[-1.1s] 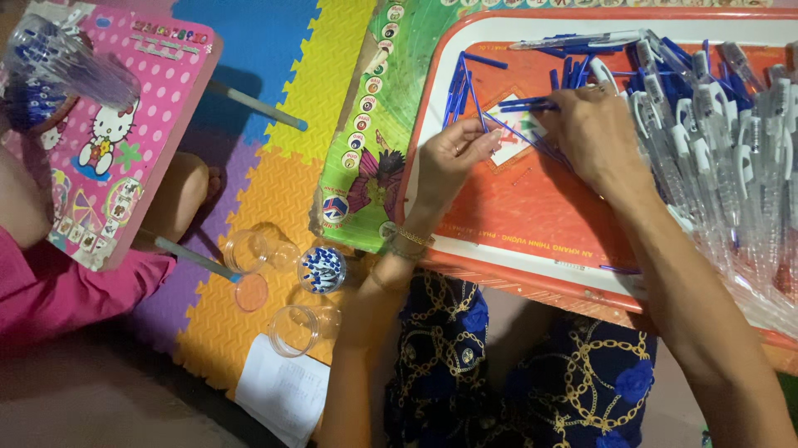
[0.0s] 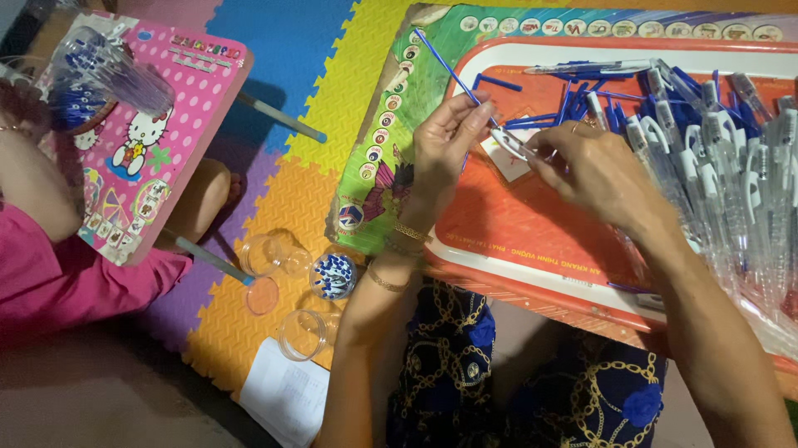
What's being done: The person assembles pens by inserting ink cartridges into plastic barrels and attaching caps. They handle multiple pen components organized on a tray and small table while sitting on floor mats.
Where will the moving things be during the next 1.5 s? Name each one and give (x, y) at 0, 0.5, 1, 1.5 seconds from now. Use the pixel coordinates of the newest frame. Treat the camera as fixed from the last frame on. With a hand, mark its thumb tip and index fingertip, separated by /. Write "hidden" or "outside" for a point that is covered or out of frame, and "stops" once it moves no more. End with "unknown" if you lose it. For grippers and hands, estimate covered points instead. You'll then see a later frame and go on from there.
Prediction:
blue ink refill: (454, 75) (455, 71) (499, 79) (507, 144)
clear pen barrel with white clip: (524, 151) (523, 150) (522, 134) (506, 129)
left hand: (485, 111)/(488, 100) (486, 108)/(489, 97) (517, 121)/(521, 87) (504, 109)/(502, 70)
right hand: (532, 162)/(534, 151) (533, 162)/(533, 152) (530, 151)/(529, 138) (520, 141)/(524, 127)

